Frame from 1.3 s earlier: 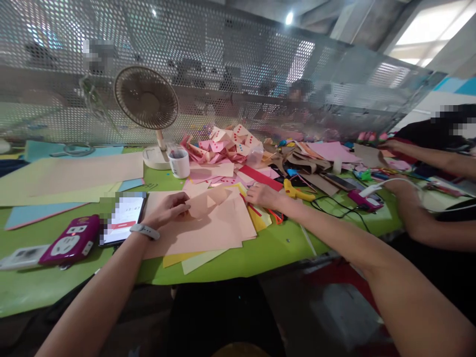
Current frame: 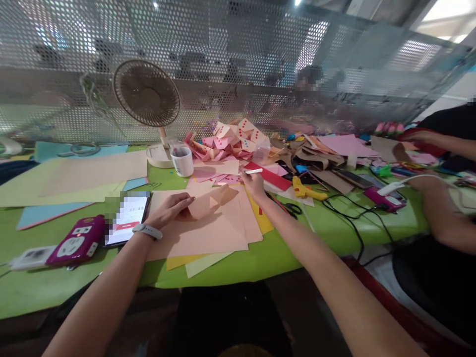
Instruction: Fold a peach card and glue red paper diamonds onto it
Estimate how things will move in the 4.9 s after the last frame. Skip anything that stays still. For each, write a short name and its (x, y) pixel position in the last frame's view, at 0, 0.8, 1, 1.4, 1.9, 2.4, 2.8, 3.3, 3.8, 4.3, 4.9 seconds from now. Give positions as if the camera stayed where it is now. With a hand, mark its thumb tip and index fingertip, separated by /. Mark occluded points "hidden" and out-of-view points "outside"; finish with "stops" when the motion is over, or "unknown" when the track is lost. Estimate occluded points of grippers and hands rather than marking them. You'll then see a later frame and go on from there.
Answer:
metal tweezers: (247, 173) (242, 173) (240, 174) (240, 175) (239, 174) (239, 174) (240, 175) (239, 174) (239, 175) (244, 172) (231, 196)
folded peach card: (210, 202) (210, 203) (209, 202) (210, 202) (210, 202) (210, 203) (210, 203) (210, 202) (210, 202) (211, 202) (205, 210)
left hand: (194, 198)/(188, 208) (189, 191)/(189, 207) (189, 192)/(190, 207) (190, 192)/(190, 208) (191, 192)/(190, 208) (191, 193)/(190, 208) (191, 193)/(190, 208) (191, 193)/(190, 208) (192, 193)/(191, 208) (190, 193)/(190, 208) (199, 217)/(192, 210)
right hand: (240, 169)/(238, 173) (236, 170)/(235, 173) (235, 172)/(233, 175) (234, 172)/(233, 177) (233, 174)/(232, 175) (233, 175)/(232, 176) (234, 174)/(232, 176) (232, 175)/(231, 176) (234, 174)/(232, 175) (236, 170)/(235, 175) (219, 202)/(215, 197)

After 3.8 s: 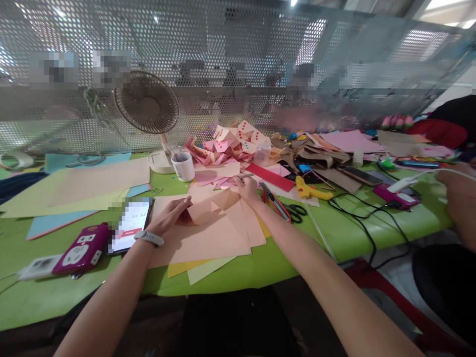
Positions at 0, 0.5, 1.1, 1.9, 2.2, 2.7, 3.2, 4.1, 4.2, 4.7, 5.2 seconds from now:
metal tweezers: (240, 178) (245, 175) (226, 200) (221, 208) (221, 208) (221, 209) (222, 210) (219, 202) (220, 202) (223, 198) (237, 183)
folded peach card: (211, 206) (212, 206) (206, 215) (207, 220) (206, 220) (206, 220) (205, 220) (206, 217) (207, 216) (209, 216) (213, 210)
small red paper diamond: hidden hidden (197, 205) (193, 215) (193, 215) (194, 216) hidden hidden hidden (201, 214) (199, 204)
left hand: (192, 198)/(192, 213) (190, 198)/(192, 213) (201, 222)/(193, 215) (201, 227)/(196, 219) (201, 228)/(196, 219) (202, 227)/(196, 220) (197, 217)/(194, 221) (202, 217)/(196, 221) (203, 217)/(196, 222) (201, 218)/(205, 208) (204, 213)/(202, 200)
right hand: (235, 177)/(233, 178) (237, 173)/(236, 178) (219, 206)/(215, 202) (214, 216)/(208, 212) (214, 216)/(208, 213) (213, 216)/(207, 213) (213, 218)/(207, 214) (214, 210)/(207, 198) (214, 210)/(207, 199) (216, 206)/(209, 198) (235, 193)/(224, 189)

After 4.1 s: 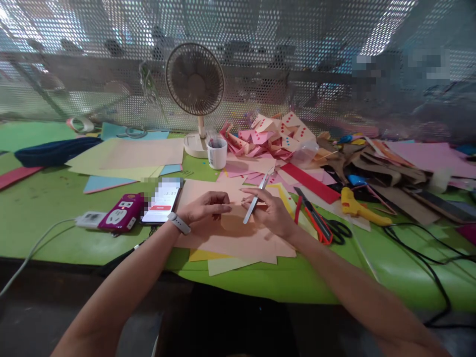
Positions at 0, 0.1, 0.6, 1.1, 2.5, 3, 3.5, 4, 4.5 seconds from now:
yellow hot glue gun: (358, 208) (358, 208) (358, 208) (358, 208) (345, 181) (301, 195) (255, 210) stops
metal tweezers: (255, 199) (255, 199) (259, 195) (275, 181) (281, 220) stops
folded peach card: (236, 210) (237, 210) (239, 210) (242, 204) (242, 201) (232, 201) stops
small red paper diamond: hidden hidden (231, 207) (229, 194) stops
left hand: (232, 210)/(224, 212) (233, 210)/(224, 213) (231, 211)/(234, 200) (234, 206)/(232, 191) stops
right hand: (245, 206)/(240, 191) (246, 206)/(239, 192) (249, 202)/(243, 191) (271, 192)/(259, 185) (329, 187)/(330, 186) unknown

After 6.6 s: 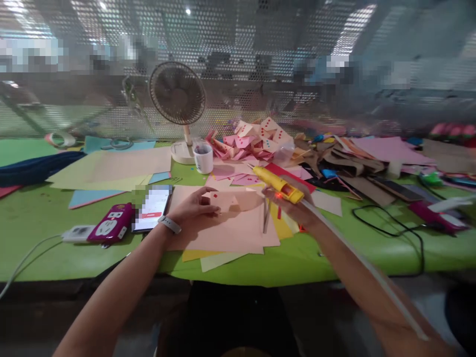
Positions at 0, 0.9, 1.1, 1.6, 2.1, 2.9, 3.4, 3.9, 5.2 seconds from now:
yellow hot glue gun: (279, 184) (331, 195) stops
metal tweezers: (266, 215) (266, 215) (266, 215) (267, 215) (287, 178) (281, 179) (280, 181) (266, 174) (259, 173)
right hand: (265, 194)/(272, 193) (337, 203)/(332, 193) (319, 197)/(315, 194) (268, 209)/(269, 214) (281, 184)/(278, 183) (268, 183)/(270, 187) (266, 188)/(269, 189) (258, 176)/(258, 175) (253, 177)/(252, 176)

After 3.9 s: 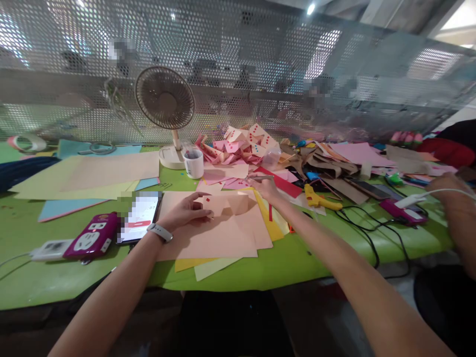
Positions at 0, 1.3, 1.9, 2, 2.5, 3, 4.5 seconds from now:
metal tweezers: (257, 178) (250, 178) (251, 178) (251, 178) (264, 184) (242, 219) (240, 220)
folded peach card: (223, 204) (225, 204) (225, 204) (224, 204) (223, 205) (217, 209) (217, 212)
right hand: (249, 180)/(249, 179) (244, 181)/(243, 181) (245, 181)/(243, 181) (245, 181)/(243, 181) (244, 186)/(241, 183) (229, 219)/(215, 207) (226, 221)/(214, 212)

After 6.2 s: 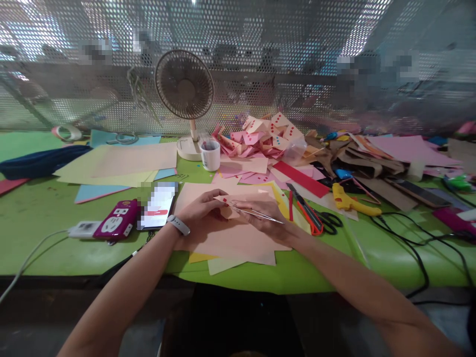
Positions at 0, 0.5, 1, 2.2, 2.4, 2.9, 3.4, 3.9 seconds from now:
yellow hot glue gun: (350, 201) (350, 201) (350, 201) (350, 201) (350, 201) (350, 201) (345, 198) (349, 172)
metal tweezers: (260, 215) (259, 216) (260, 215) (274, 205) (298, 191) (296, 218) (291, 220) (291, 220)
folded peach card: (231, 207) (230, 208) (231, 208) (236, 206) (237, 206) (241, 199) stops
left hand: (228, 203)/(229, 200) (229, 204)/(230, 202) (229, 204)/(230, 203) (230, 204)/(228, 202) (230, 204)/(227, 202) (229, 209)/(227, 191) (227, 208)/(227, 187) (225, 205)/(226, 185)
right hand: (242, 215)/(229, 207) (242, 217)/(229, 208) (242, 217)/(230, 209) (254, 203)/(249, 195) (270, 187)/(265, 180) (289, 209)/(276, 202) (351, 211)/(348, 198) (334, 188)/(337, 185)

